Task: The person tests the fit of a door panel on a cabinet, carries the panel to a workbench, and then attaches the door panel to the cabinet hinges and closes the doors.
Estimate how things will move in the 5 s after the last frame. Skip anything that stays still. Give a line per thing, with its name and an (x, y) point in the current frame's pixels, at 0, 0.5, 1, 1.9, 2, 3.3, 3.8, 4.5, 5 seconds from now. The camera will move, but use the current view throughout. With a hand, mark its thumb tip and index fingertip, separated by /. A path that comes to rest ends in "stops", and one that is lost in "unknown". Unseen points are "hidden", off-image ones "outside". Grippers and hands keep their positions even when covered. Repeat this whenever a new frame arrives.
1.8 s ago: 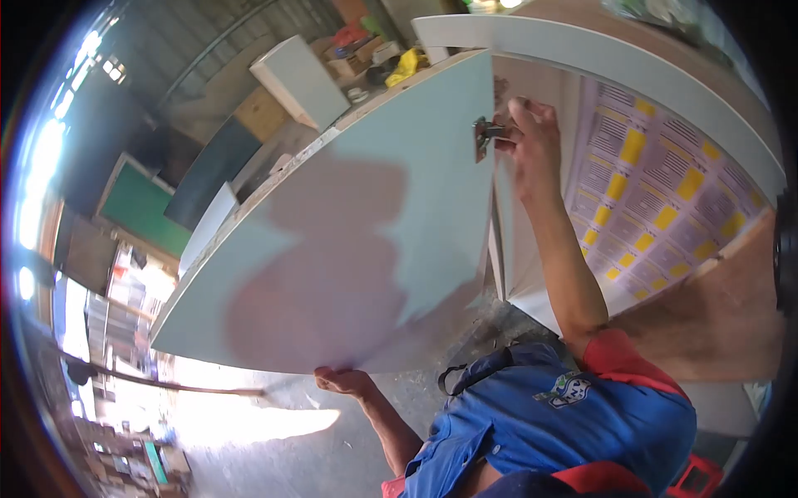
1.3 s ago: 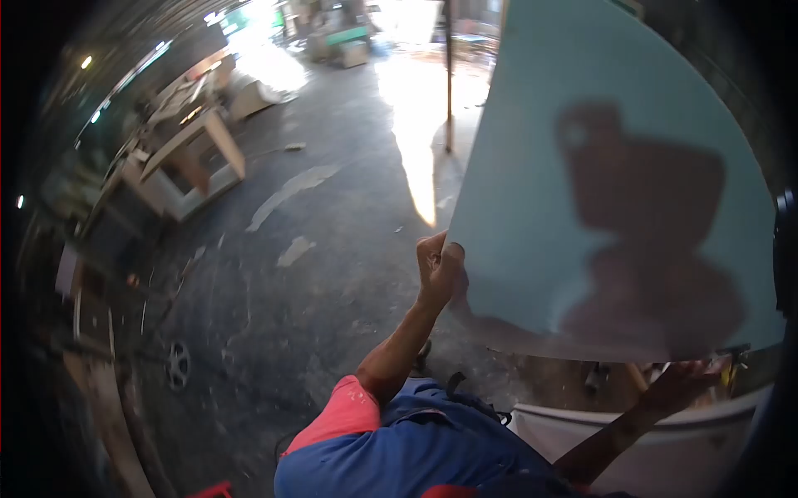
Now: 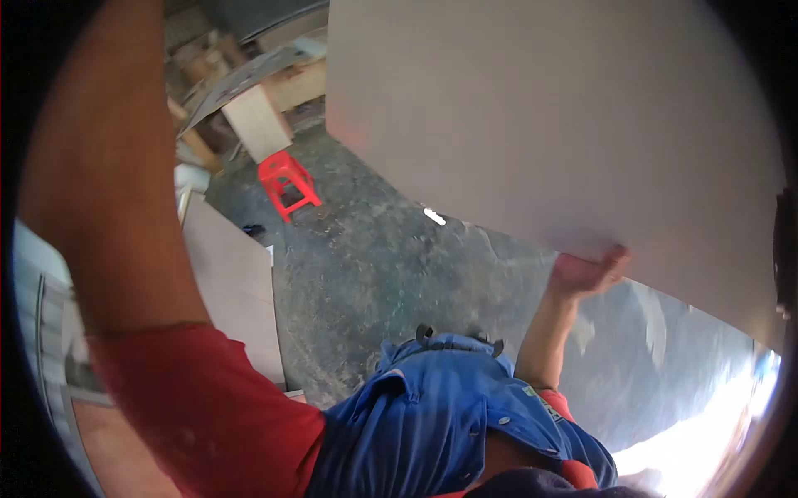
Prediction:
white and brown door panel with hinge: hidden (426, 34) (380, 25) (368, 5) (372, 3) outside outside stops

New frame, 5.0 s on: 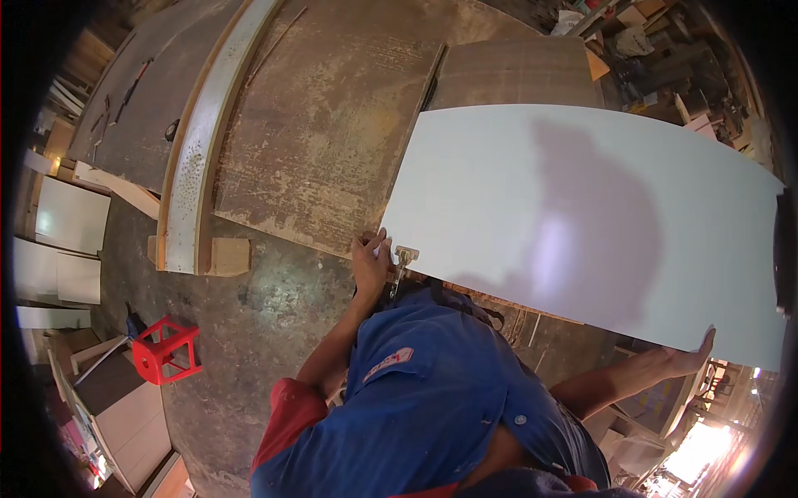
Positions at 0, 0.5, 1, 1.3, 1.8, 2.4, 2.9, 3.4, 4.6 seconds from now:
white and brown door panel with hinge: (574, 222) (566, 215) (580, 216) (584, 218) (576, 220) (583, 222) (576, 217) (589, 226) (560, 207)
left hand: (388, 239)/(382, 228) (390, 238)/(382, 229) (423, 195)/(419, 176) (428, 173)/(418, 154) (428, 173)/(417, 154) (430, 174)/(420, 154) (430, 174)/(419, 154) (416, 201)/(405, 180) (403, 250)/(399, 205)
right hand: (712, 327)/(713, 315) (707, 317)/(708, 308) (704, 321)/(704, 311) (707, 333)/(709, 317) (574, 309)/(575, 304) (550, 292)/(545, 278) (673, 361)/(675, 332) (707, 320)/(708, 307) (705, 317)/(701, 316)

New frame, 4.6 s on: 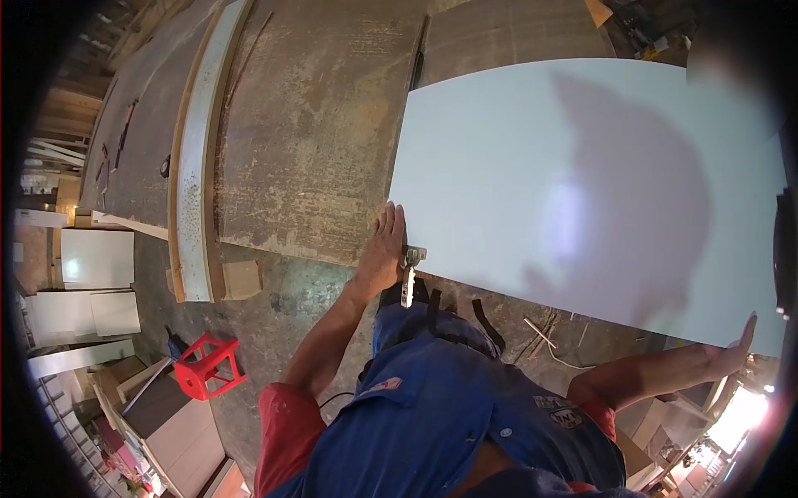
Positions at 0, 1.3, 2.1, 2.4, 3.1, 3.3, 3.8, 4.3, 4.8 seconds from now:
white and brown door panel with hinge: (580, 187) (581, 182) (587, 182) (589, 183) (593, 180) (594, 178) (593, 173) (599, 154) (595, 149)
left hand: (409, 252)/(396, 205) (410, 249)/(397, 202) (438, 184)/(408, 154) (462, 268)/(454, 199) (455, 265)/(457, 192) (455, 264)/(457, 189) (453, 257)/(458, 184) (458, 226)/(459, 164) (461, 234)/(461, 170)
right hand: (750, 311)/(746, 306) (750, 305)/(748, 302) (754, 303)/(752, 301) (756, 305)/(753, 306) (755, 299)/(753, 299) (755, 299)/(754, 301) (757, 293)/(755, 288) (758, 269)/(755, 262) (764, 261)/(759, 258)

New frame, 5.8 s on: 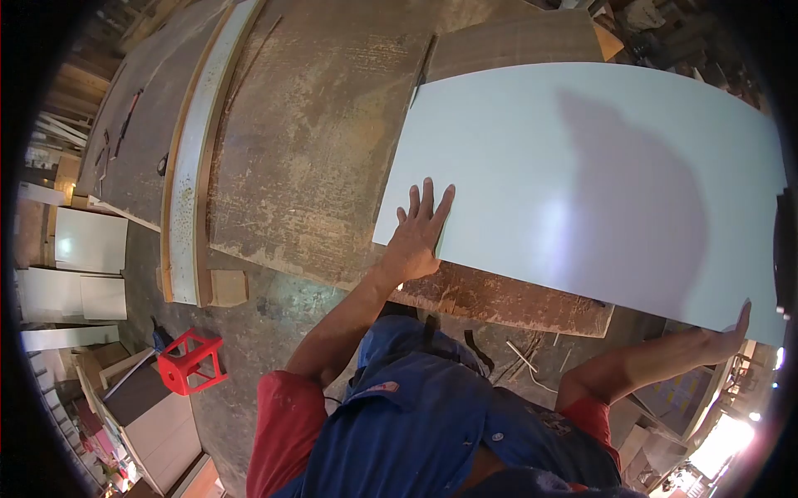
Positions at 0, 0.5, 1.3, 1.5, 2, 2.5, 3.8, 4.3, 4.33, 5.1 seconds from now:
white and brown door panel with hinge: (580, 181) (571, 182) (565, 177) (563, 182) (574, 183) (583, 175) (574, 132) (569, 129) (569, 129) (574, 96)
left hand: (443, 245)/(450, 184) (443, 255)/(449, 191) (463, 247)/(462, 198) (457, 221)/(459, 197) (457, 220)/(459, 194) (461, 205)/(462, 181) (483, 166)/(471, 138) (477, 161)/(470, 138) (477, 160)/(470, 137) (482, 124)/(476, 104)
right hand: (744, 298)/(743, 298) (751, 295)/(746, 294) (748, 300)/(746, 295) (749, 303)/(748, 295) (751, 289)/(749, 284) (754, 276)/(753, 275) (756, 229)/(751, 226) (759, 226)/(755, 231) (759, 224)/(756, 229) (753, 177)/(751, 183)

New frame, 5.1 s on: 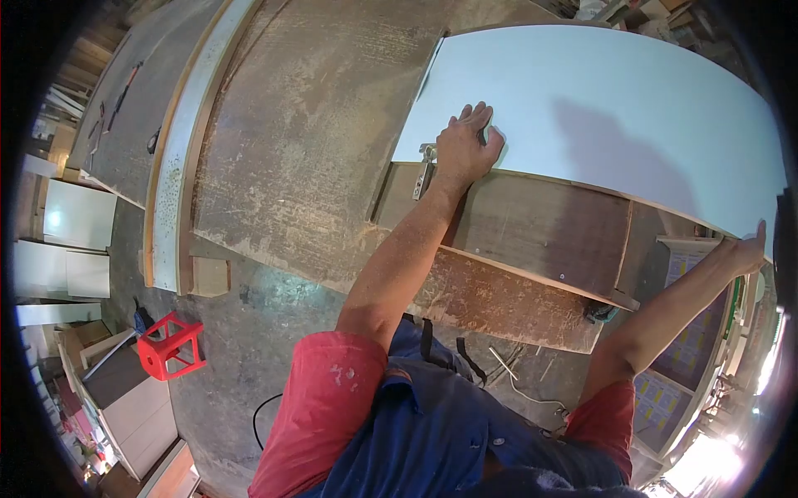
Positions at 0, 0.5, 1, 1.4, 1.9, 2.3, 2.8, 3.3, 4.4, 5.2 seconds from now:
white and brown door panel with hinge: (592, 110) (592, 97) (588, 82) (587, 76) (591, 65) (596, 58) (624, 62) (666, 261) (628, 371) (630, 449)
left hand: (493, 128)/(487, 106) (496, 114)/(491, 94) (499, 100)/(495, 82) (501, 90)/(496, 74) (504, 78)/(498, 65) (505, 71)/(500, 57) (532, 76)/(521, 59) (451, 234)/(445, 210) (645, 497)/(662, 473) outside/(675, 473)
right hand: (760, 215)/(757, 220) (760, 195)/(755, 203) (755, 176)/(757, 194) (753, 164)/(753, 183) (749, 149)/(750, 159) (746, 139)/(750, 149) (763, 159)/(762, 163) (740, 353)/(739, 339) (506, 384)/(501, 379) (549, 457)/(550, 451)

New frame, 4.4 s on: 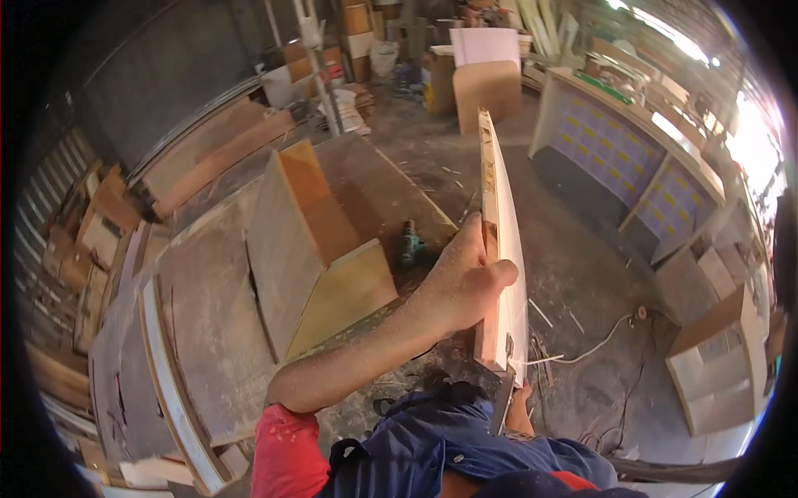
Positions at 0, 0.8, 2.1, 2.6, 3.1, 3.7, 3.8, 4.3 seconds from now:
white and brown door panel with hinge: (503, 249) (587, 262) (658, 273) (661, 267) (647, 281) (623, 304) (615, 296) (593, 303)
left hand: (510, 264)/(506, 233) (631, 220)/(611, 190) (678, 220)/(684, 211) (679, 227)/(681, 215) (630, 277)/(633, 260) (418, 330)/(421, 331) (412, 328)/(416, 329) (411, 321)/(415, 316)
right hand: (511, 369)/(508, 371) (581, 363)/(581, 358) (610, 349)/(644, 328) (627, 332)/(649, 319) (624, 331)/(643, 318) (637, 325)/(648, 321) stops

